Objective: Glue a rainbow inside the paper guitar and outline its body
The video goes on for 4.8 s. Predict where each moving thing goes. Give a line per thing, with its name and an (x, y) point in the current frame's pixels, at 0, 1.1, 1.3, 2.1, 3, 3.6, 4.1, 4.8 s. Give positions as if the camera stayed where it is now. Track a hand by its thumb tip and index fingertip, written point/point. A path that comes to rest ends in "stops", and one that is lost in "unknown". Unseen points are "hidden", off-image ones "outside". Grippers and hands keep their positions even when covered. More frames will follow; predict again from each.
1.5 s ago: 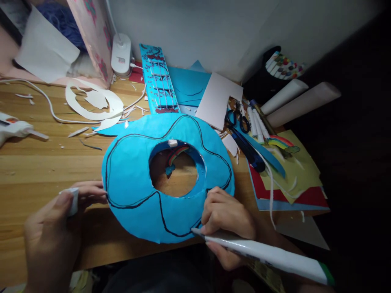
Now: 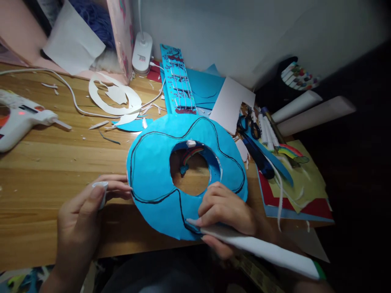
white marker with green end: (257, 248) (245, 212) (245, 214) (250, 222) (256, 227) (238, 208) (241, 208) (286, 229)
cap of green marker: (101, 194) (104, 190) (105, 190) (104, 189) (105, 191) (105, 190) (106, 188) (85, 197)
left hand: (105, 186)/(125, 193) (103, 185)/(126, 197) (104, 185)/(127, 195) (107, 185)/(128, 194) (106, 185)/(128, 194) (107, 186)/(129, 196) (108, 185)/(129, 195) (103, 198)/(112, 186)
right hand: (204, 236)/(198, 227) (198, 204)/(195, 198) (198, 207)/(195, 203) (204, 221)/(199, 217) (214, 230)/(209, 231) (193, 198)/(191, 190) (196, 198)/(193, 192) (234, 208)/(228, 196)

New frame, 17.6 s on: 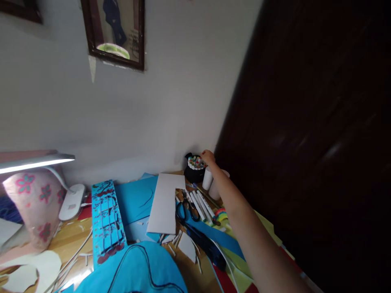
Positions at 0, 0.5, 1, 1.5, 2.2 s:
white marker with coral-red end: hidden hidden (149, 253) outside outside
right hand: (198, 154)/(201, 152) (200, 157)/(203, 154) (181, 222)/(177, 216) outside outside

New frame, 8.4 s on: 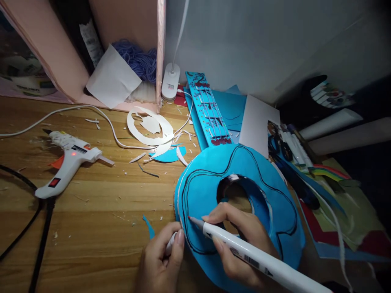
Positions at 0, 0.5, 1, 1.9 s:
blue paper guitar body: (238, 216) (242, 217) (245, 214) (250, 210)
white marker with coral-red end: (255, 257) (268, 272) (272, 281) (280, 288)
left hand: (184, 231)/(192, 233) (183, 230)/(191, 235) (188, 229)/(190, 237) (189, 228)/(187, 242)
right hand: (218, 237)/(211, 227) (223, 249)/(214, 241) (230, 260)/(223, 255) (247, 271)/(242, 266)

